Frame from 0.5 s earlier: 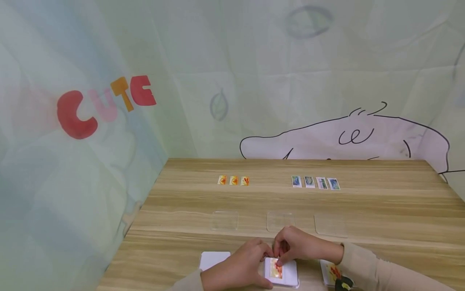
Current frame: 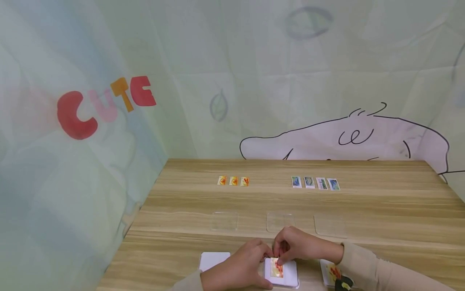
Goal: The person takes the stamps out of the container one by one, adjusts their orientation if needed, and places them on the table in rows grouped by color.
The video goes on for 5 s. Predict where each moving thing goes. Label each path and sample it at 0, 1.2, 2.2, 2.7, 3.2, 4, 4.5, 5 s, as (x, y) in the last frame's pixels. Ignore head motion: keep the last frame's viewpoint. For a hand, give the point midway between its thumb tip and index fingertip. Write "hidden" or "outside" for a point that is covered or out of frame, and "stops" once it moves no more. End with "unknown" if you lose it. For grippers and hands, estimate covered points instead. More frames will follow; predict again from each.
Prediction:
yellow-orange stamp with red design: (277, 268) (277, 268) (278, 266) (278, 264) (279, 260) (279, 254) (281, 248) (281, 237)
right hand: (267, 258) (267, 257) (268, 255) (269, 253) (269, 249) (272, 243) (273, 237) (273, 227)

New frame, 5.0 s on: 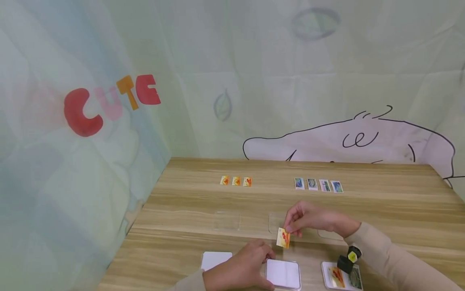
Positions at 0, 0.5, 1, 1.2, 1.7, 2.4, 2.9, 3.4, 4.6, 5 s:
yellow-orange stamp with red design: (283, 238) (283, 230) (280, 223) (279, 220) (277, 214) (274, 207) (274, 203) (273, 199) (269, 191) (266, 188)
right hand: (276, 228) (276, 221) (274, 214) (273, 212) (271, 207) (268, 200) (268, 196) (266, 192) (264, 185) (261, 184)

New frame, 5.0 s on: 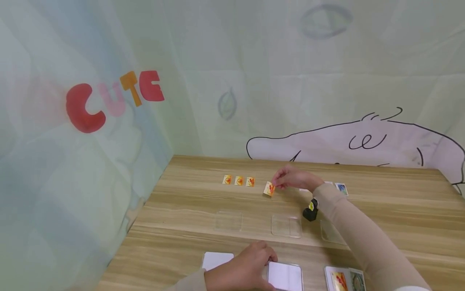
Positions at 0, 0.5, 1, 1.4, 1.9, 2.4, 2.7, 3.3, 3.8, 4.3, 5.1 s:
yellow-orange stamp with red design: (270, 189) (269, 187) (267, 185) (264, 184) stops
left hand: (268, 275) (268, 275) (268, 275) (267, 275) (267, 275) (267, 274) (267, 274) (267, 275) (267, 275) (269, 276) (282, 271)
right hand: (264, 184) (263, 182) (261, 180) (258, 180) (256, 180) (255, 178) (255, 178) (254, 179) (255, 178) (257, 178) (273, 183)

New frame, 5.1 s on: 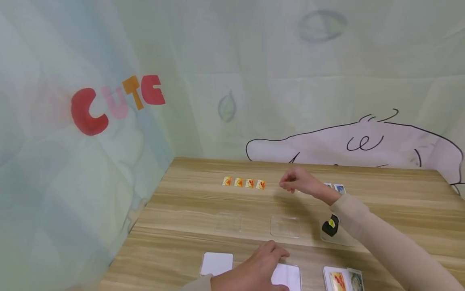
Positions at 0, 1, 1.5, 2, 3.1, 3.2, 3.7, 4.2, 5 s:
left hand: (280, 271) (296, 267) (307, 267) (313, 267) (321, 271) (321, 271) (324, 273) stops
right hand: (271, 184) (296, 198) (312, 205) (329, 215) (349, 247) (350, 248) (352, 254) (350, 257) (348, 257)

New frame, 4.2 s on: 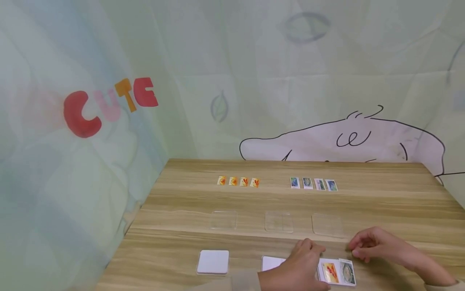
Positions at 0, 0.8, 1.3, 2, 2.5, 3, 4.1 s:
right hand: (341, 248) (339, 249) (339, 251) (338, 254) (338, 259) stops

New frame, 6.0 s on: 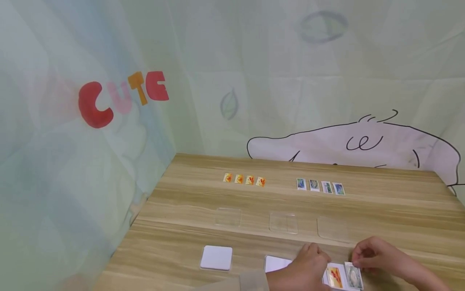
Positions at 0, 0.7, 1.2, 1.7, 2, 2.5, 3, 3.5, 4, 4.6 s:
gray-green stamp with white border: (354, 276) (356, 270) (358, 263) (360, 259) (361, 255) (362, 252) (362, 246) (362, 242) (362, 237) (363, 229)
right hand: (343, 261) (346, 256) (347, 250) (350, 246) (352, 243) (353, 240) (352, 234) (353, 231) (353, 226) (355, 220)

